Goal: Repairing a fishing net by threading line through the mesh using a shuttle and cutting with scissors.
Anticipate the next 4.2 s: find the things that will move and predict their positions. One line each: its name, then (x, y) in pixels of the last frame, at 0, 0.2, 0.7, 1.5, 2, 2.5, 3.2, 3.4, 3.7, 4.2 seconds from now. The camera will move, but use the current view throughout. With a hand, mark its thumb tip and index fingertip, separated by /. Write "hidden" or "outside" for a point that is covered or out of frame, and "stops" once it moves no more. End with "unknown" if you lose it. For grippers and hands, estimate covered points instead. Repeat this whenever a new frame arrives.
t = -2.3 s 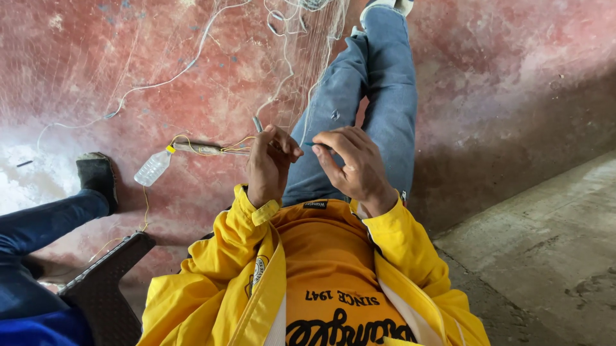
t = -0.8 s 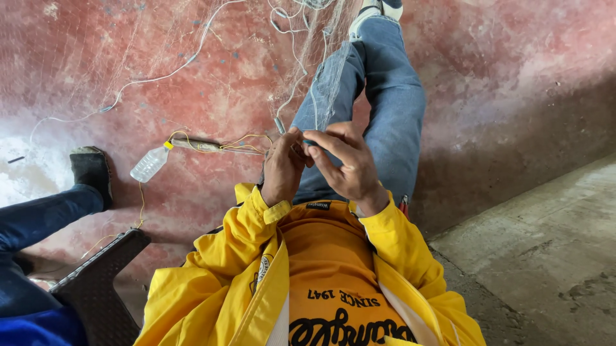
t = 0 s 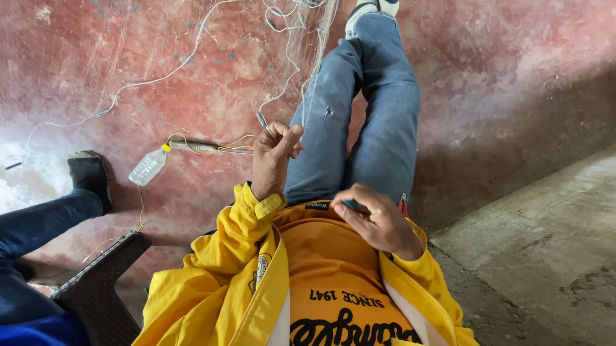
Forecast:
blue netting shuttle: (352, 205) (355, 223) (407, 218) (446, 227) (454, 230) (420, 220) (410, 217) (406, 224) (404, 216) (402, 226)
fishing net with white edge rope: (306, 86) (309, 88) (313, 90) (372, 93) (369, 92) (363, 89) (357, 87) (355, 89) (350, 91) (328, 83)
left hand: (299, 126)/(290, 143) (311, 129)/(294, 148) (317, 137)/(306, 144) (394, 176)/(395, 152) (398, 183)/(400, 153) (390, 181)/(392, 152) (376, 165)/(376, 145) (368, 165)/(369, 150) (366, 165)/(366, 147) (340, 150)/(340, 142)
right hand: (335, 206)/(329, 201) (337, 233)/(335, 224) (400, 209)/(387, 193) (468, 212)/(457, 204) (432, 214)/(445, 234) (404, 217)/(405, 213) (392, 216)/(404, 209) (391, 220)/(401, 215) (393, 214)/(405, 203) (394, 230)/(383, 210)

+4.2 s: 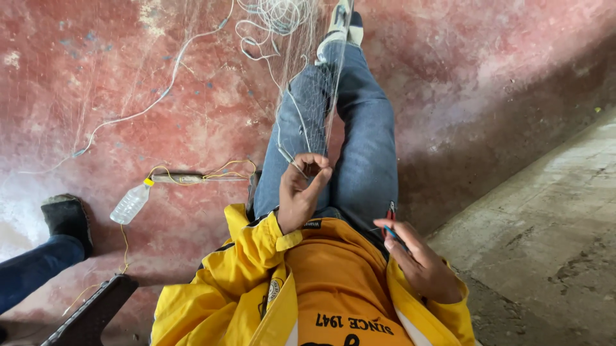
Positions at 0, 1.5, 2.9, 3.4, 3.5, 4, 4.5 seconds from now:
blue netting shuttle: (395, 236) (262, 173) (268, 183) (268, 182) (270, 180) (247, 172) (257, 188)
red-handled scissors: (391, 214) (392, 221) (309, 169) (309, 168) (311, 169) (389, 208) (330, 164)
fishing net with white edge rope: (308, 108) (278, 99) (272, 109) (272, 110) (273, 108) (264, 103) (258, 117)
left hand: (327, 169)/(326, 162) (247, 158)/(270, 160) (259, 172)/(284, 170) (260, 170)/(283, 169) (262, 168)/(285, 168) (230, 158)/(254, 157) (247, 177)/(273, 180)
right hand: (387, 242)/(374, 223) (386, 227)/(394, 209) (321, 173)/(312, 153) (324, 175)/(313, 155) (322, 176)/(312, 155) (384, 230)/(391, 200) (344, 169)/(327, 155)

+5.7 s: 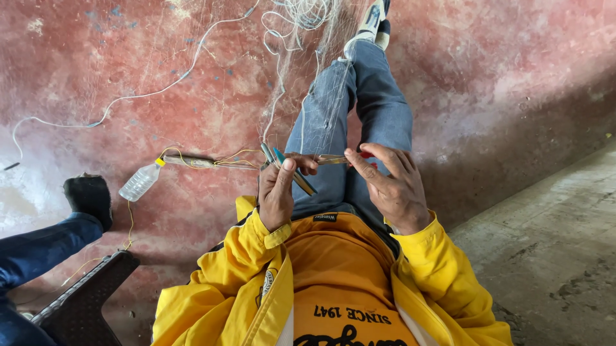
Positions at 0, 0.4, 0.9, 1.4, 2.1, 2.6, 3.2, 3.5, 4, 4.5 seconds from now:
blue netting shuttle: (295, 173) (296, 172) (274, 160) (218, 141) (207, 153) (191, 150) (220, 144) (243, 155) (296, 178) (339, 131)
red-handled scissors: (345, 160) (345, 161) (390, 179) (408, 243) (403, 220) (399, 220) (412, 216) stops
fishing net with white edge rope: (303, 108) (304, 107) (299, 94) (252, 79) (239, 86) (227, 81) (251, 76) (259, 85) (286, 96) (270, 93)
left hand: (289, 160)/(314, 165) (291, 160)/(315, 165) (260, 144)/(286, 144) (190, 120)/(207, 116) (178, 135)/(195, 123) (160, 133)/(177, 122) (192, 127)/(211, 120) (218, 140)/(243, 132) (233, 154)/(265, 147) (199, 169)/(216, 153)
right hand: (370, 162)/(344, 152) (369, 162)/(345, 152) (392, 198)/(388, 160) (405, 261)/(405, 225) (398, 222)/(406, 208) (400, 222)/(396, 209) (366, 186)/(363, 169) (274, 172)/(265, 136) (313, 187)/(301, 175) (326, 138)/(324, 136)

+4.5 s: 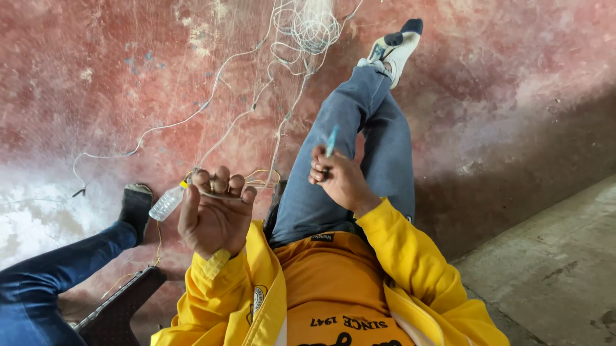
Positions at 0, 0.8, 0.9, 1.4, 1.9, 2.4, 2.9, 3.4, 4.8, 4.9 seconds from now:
blue netting shuttle: (329, 149) (419, 162) (428, 178) (445, 189) (442, 179) (429, 180) (432, 194) (427, 182) (432, 193) (433, 193)
fishing net with white edge rope: (252, 120) (321, 118) (333, 126) (356, 131) (349, 129) (347, 134) (372, 138) (359, 135) (357, 147) (357, 147)
left hand: (190, 192)/(203, 177) (228, 158)/(235, 148) (250, 159)/(254, 151) (271, 169)/(277, 166) (255, 167)/(260, 163) (265, 154)/(269, 151) (318, 147)/(348, 150) (294, 158)/(303, 154) (297, 180)/(298, 180) (298, 184)/(297, 182)
right hand: (317, 156)/(315, 154) (404, 153)/(394, 151) (417, 169)/(407, 164) (452, 175)/(439, 166) (443, 168)/(436, 162) (422, 182)/(421, 182) (411, 198)/(413, 198) (411, 177)/(413, 173) (418, 191)/(416, 186) (418, 190)/(417, 185)

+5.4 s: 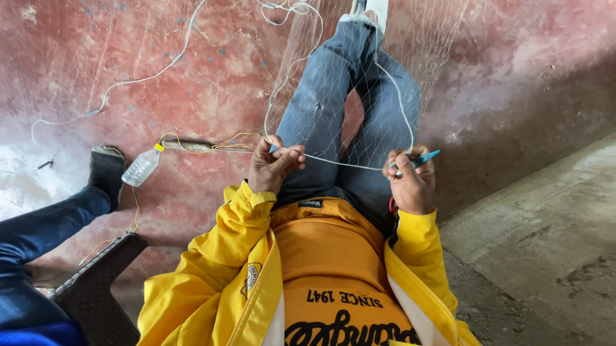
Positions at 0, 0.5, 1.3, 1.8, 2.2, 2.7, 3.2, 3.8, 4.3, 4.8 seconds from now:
blue netting shuttle: (418, 161) (412, 158) (438, 260) (455, 275) (480, 299) (406, 197) (408, 204) (403, 203) (405, 203) (404, 214)
fishing net with white edge rope: (343, 113) (341, 114) (284, 91) (277, 79) (284, 84) (241, 77) (261, 92) (276, 92) (278, 90) (280, 89)
left hand: (294, 153)/(281, 145) (300, 155)/(290, 147) (255, 146)/(253, 145) (240, 134)/(258, 128) (260, 147)/(269, 135) (198, 135)/(202, 133) (232, 143)/(234, 147) (247, 140)/(245, 149) (247, 138)/(247, 149) (252, 141)/(248, 150)
right hand: (400, 157)/(404, 155) (393, 156)/(392, 148) (387, 198)/(376, 197) (394, 242)/(387, 236) (427, 269)/(412, 252) (387, 203)/(395, 186) (396, 214)/(400, 202) (388, 208)/(398, 198) (389, 213)/(399, 192) (381, 217)/(385, 197)

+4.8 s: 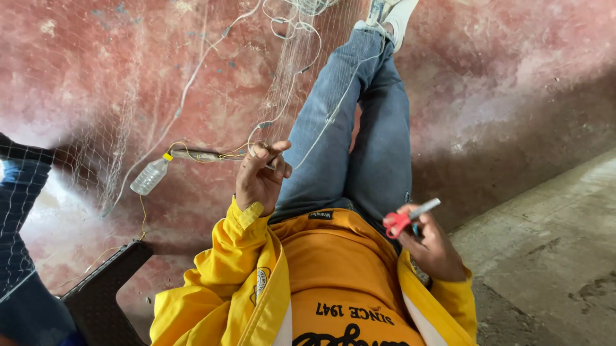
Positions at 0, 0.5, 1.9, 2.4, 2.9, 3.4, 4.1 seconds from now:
blue netting shuttle: (415, 227) (344, 195) (343, 183) (342, 182) (351, 179) (349, 192) (347, 212)
red-handled scissors: (408, 217) (340, 181) (327, 167) (326, 165) (334, 166) (323, 204) (326, 209)
fishing net with white edge rope: (294, 104) (304, 113) (307, 114) (310, 113) (311, 113) (303, 109) (289, 116)
left hand: (265, 153)/(261, 162) (299, 179)/(272, 184) (310, 172)/(283, 188) (309, 170)/(282, 185) (299, 164)/(282, 173) (276, 153)/(288, 142) (259, 162)/(264, 162)
right hand: (391, 230)/(395, 210) (328, 193)/(327, 174) (334, 170)/(330, 149) (335, 171)/(328, 150) (329, 175)/(336, 151) (319, 222)/(317, 187) (329, 239)/(314, 215)

